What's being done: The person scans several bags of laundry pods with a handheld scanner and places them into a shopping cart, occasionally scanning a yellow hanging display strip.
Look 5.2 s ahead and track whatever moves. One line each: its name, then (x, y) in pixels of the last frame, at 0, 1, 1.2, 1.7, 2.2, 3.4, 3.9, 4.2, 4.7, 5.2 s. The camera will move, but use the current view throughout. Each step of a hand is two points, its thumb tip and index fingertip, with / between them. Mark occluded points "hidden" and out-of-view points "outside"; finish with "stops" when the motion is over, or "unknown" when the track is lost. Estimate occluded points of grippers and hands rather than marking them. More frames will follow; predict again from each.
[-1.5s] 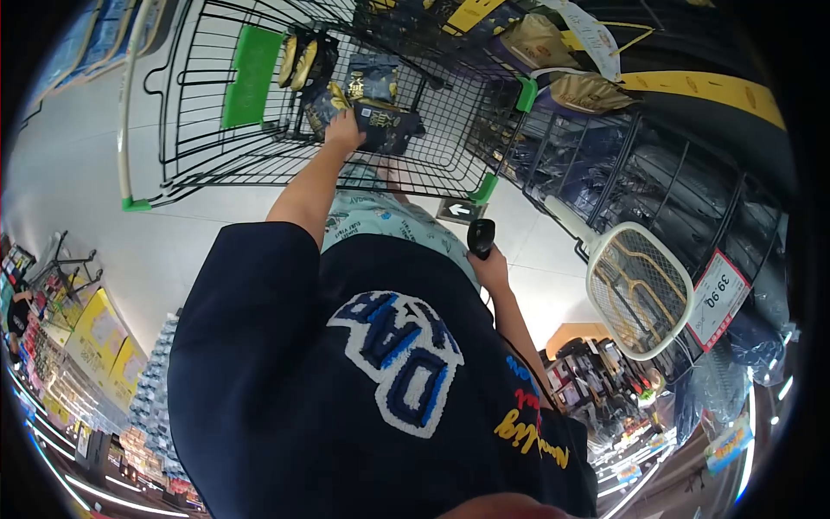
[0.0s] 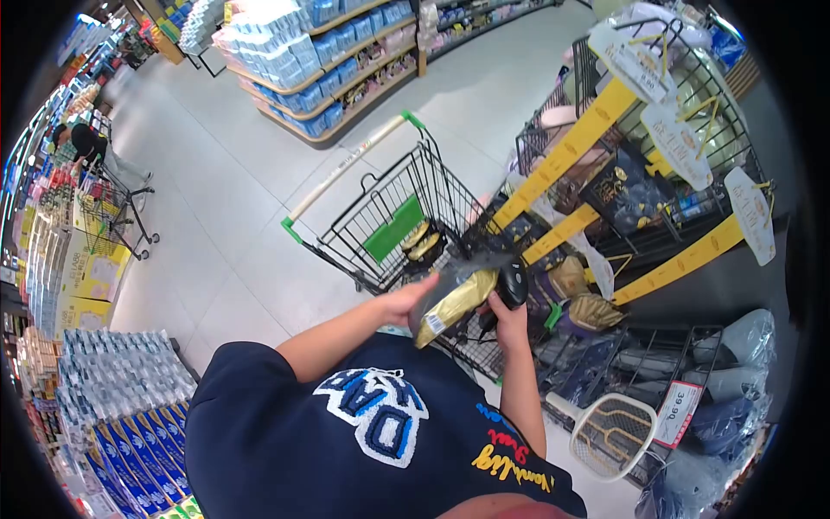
black handheld barcode scanner: (511, 284) (530, 313) (549, 324) (552, 329) (552, 326) (608, 272) (588, 273) (554, 307) (482, 355) (488, 353)
navy and gold laundry pod bag: (456, 298) (458, 296) (480, 307) (499, 303) (502, 301) (542, 258) (532, 256) (559, 233) stops
navy and gold laundry pod bag: (629, 195) (629, 195) (629, 195) (629, 195) (616, 190) (604, 213) (605, 215) (621, 193) stops
left hand: (437, 274)/(457, 291) (430, 263)/(447, 282) (458, 266)/(462, 275) (581, 220)/(584, 204) (583, 218)/(582, 218) (556, 225)/(558, 229) (554, 224)/(560, 224) (488, 229)/(491, 223) (377, 299)/(366, 288) (377, 299)/(363, 286)
right hand: (489, 294)/(494, 276) (500, 307)/(520, 297) (520, 316)/(534, 314) (531, 321)/(537, 325) (534, 319)/(538, 325) (589, 260)/(592, 264) (573, 264)/(576, 268) (536, 308)/(537, 308) (473, 359)/(480, 362) (477, 360)/(487, 362)

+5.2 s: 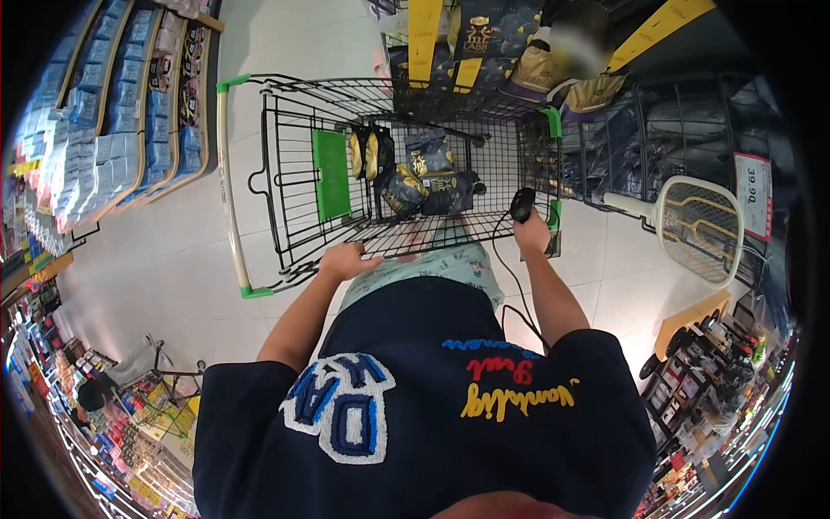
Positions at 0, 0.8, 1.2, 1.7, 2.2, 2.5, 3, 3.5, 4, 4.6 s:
navy and gold laundry pod bag: (403, 191) (403, 191) (403, 191) (403, 191) (403, 191) (403, 191) (403, 191) (403, 191) (406, 188) (381, 209)
left hand: (380, 261)/(358, 258) (383, 258)/(359, 256) (383, 259)/(359, 255) (517, 72)/(516, 52) (519, 21)/outside (512, 20)/outside (482, 114)/(482, 93) (400, 219)/(387, 212) (411, 181)/(409, 170) (390, 205)/(387, 204)

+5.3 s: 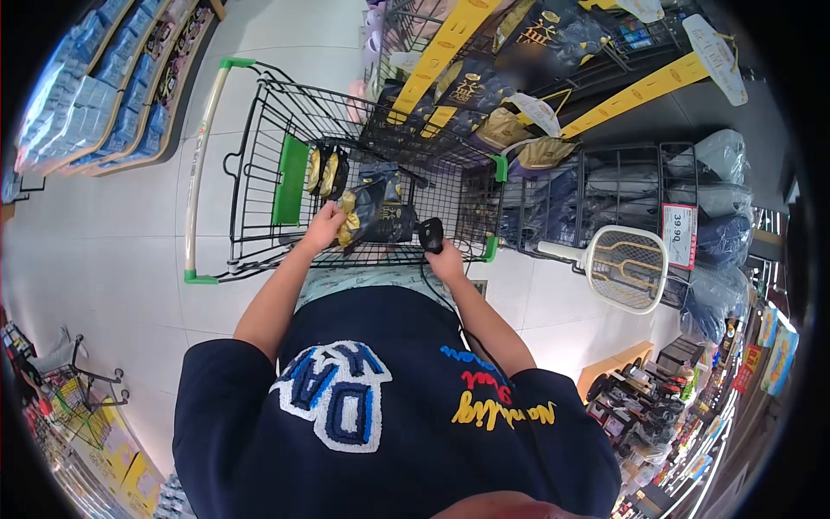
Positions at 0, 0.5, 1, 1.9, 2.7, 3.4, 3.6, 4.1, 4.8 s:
black handheld barcode scanner: (431, 235) (412, 243) (446, 230) (418, 257) (526, 226) (517, 219) (517, 223) stops
navy and gold laundry pod bag: (363, 214) (357, 214) (370, 198) (388, 235) (491, 41) outside outside outside outside
left hand: (342, 215)/(338, 217) (327, 223)/(326, 227) (327, 221)/(335, 206) (401, 259)/(412, 224) outside outside outside outside outside
right hand: (427, 254)/(434, 244) (401, 270)/(406, 257) (424, 237)/(424, 229) (433, 273)/(423, 236) (497, 238)/(501, 228) (493, 232)/(495, 225) (492, 235)/(494, 228) stops

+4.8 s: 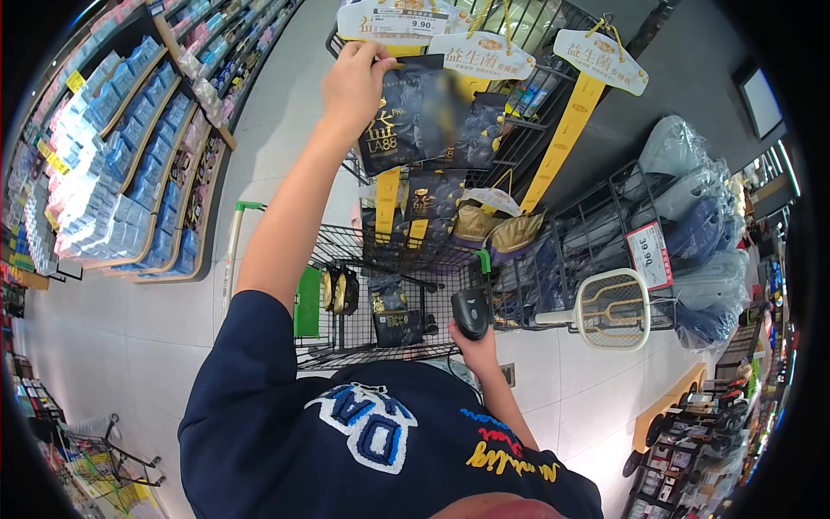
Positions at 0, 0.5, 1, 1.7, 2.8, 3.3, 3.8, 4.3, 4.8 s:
black handheld barcode scanner: (469, 313) (464, 312) (464, 309) (445, 336) (459, 352) (418, 339) (432, 303) (461, 303) (410, 314)
navy and gold laundry pod bag: (405, 114) (409, 105) (409, 122) hidden (393, 127) stops
navy and gold laundry pod bag: (344, 291) (344, 291) (344, 291) (344, 291) (349, 292) (360, 292) (375, 306) (398, 315) (405, 284)
left hand: (393, 56)/(384, 53) (397, 51)/(386, 50) (379, 92)/(375, 76) (343, 344)/(339, 337) (351, 310)/(341, 305) (355, 313)/(349, 309) (344, 333)/(349, 317) (364, 328)/(365, 316) (396, 298)/(400, 297)
right hand: (451, 328)/(453, 322) (446, 327)/(448, 322) (444, 325)/(449, 318) (435, 352)/(441, 349) (449, 367)/(455, 361) (412, 361)/(420, 358) (409, 319)/(417, 316) (425, 315)/(440, 303) (394, 331)/(405, 313)

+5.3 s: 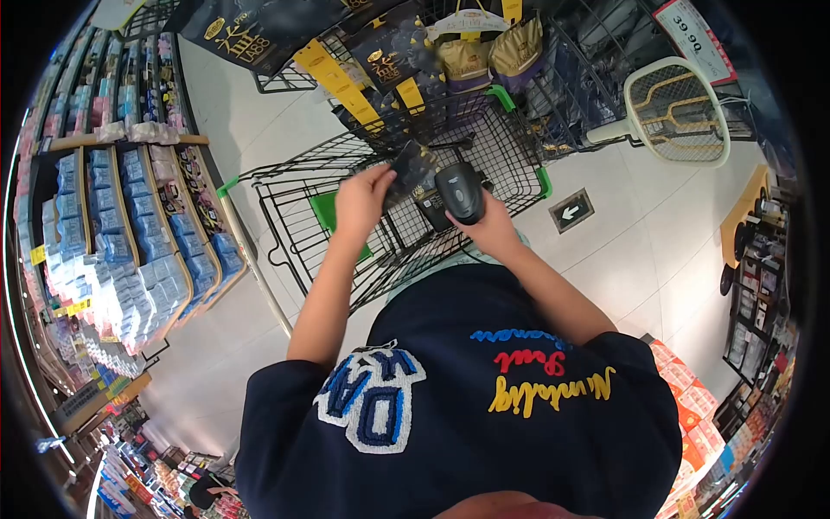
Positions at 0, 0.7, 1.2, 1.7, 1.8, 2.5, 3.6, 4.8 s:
navy and gold laundry pod bag: (259, 26) (259, 26) (259, 26) (259, 26) (259, 26) (266, 26) (271, 12) (271, 15)
navy and gold laundry pod bag: (410, 173) (341, 76) (340, 73) (340, 74) (342, 73) (332, 85) stops
left hand: (391, 174)/(387, 169) (307, 61)/(300, 56) (303, 60)/(300, 56) (303, 61)/(297, 62) (305, 60)/(300, 60) (311, 63)/(306, 57) (324, 66)/(320, 62) (313, 79)/(306, 74)
right hand: (448, 217)/(458, 196) (461, 207)/(467, 189) (461, 204)/(466, 189) (459, 206)/(464, 189) (459, 206)/(465, 190) (459, 209)/(465, 193) (466, 216)/(472, 197) (462, 219)/(468, 202)

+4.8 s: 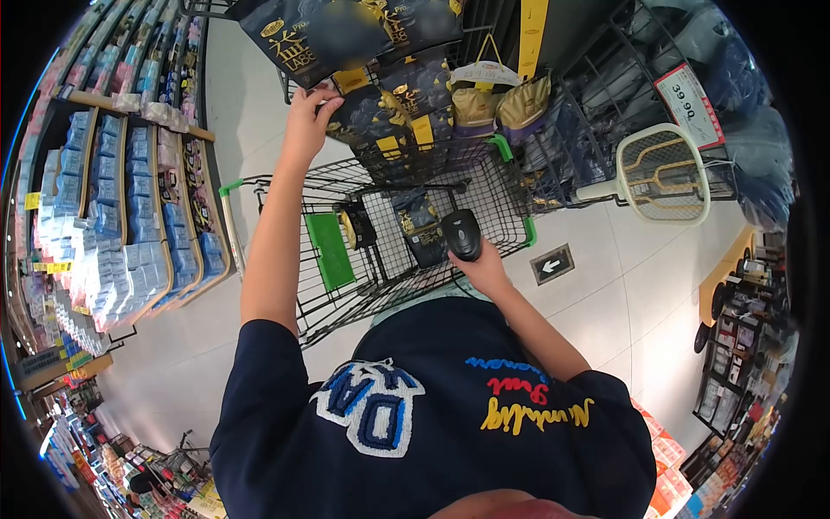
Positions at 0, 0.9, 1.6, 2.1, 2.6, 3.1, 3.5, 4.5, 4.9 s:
black handheld barcode scanner: (462, 235) (462, 235) (466, 236) (462, 237) (457, 239) (466, 224) (415, 227) (361, 241) (358, 243)
navy and gold laundry pod bag: (318, 32) (320, 20) (320, 20) (310, 33) (316, 27) (299, 27) stops
navy and gold laundry pod bag: (421, 22) (421, 22) (421, 22) (421, 22) (421, 22) (421, 22) (421, 22) (421, 22) (420, 0)
left hand: (340, 102)/(334, 95) (356, 72)/(352, 75) (352, 79)/(352, 82) (340, 98)/(351, 88) (323, 105)/(331, 89) (408, 240)/(409, 215) (444, 277)/(444, 259) (411, 284)/(411, 269) (408, 284)/(406, 269)
right hand: (451, 255)/(458, 241) (453, 257)/(461, 241) (454, 258)/(463, 244) (450, 259)/(458, 247) (448, 262)/(456, 249) (451, 249)/(459, 239) (411, 260)/(411, 239) unknown

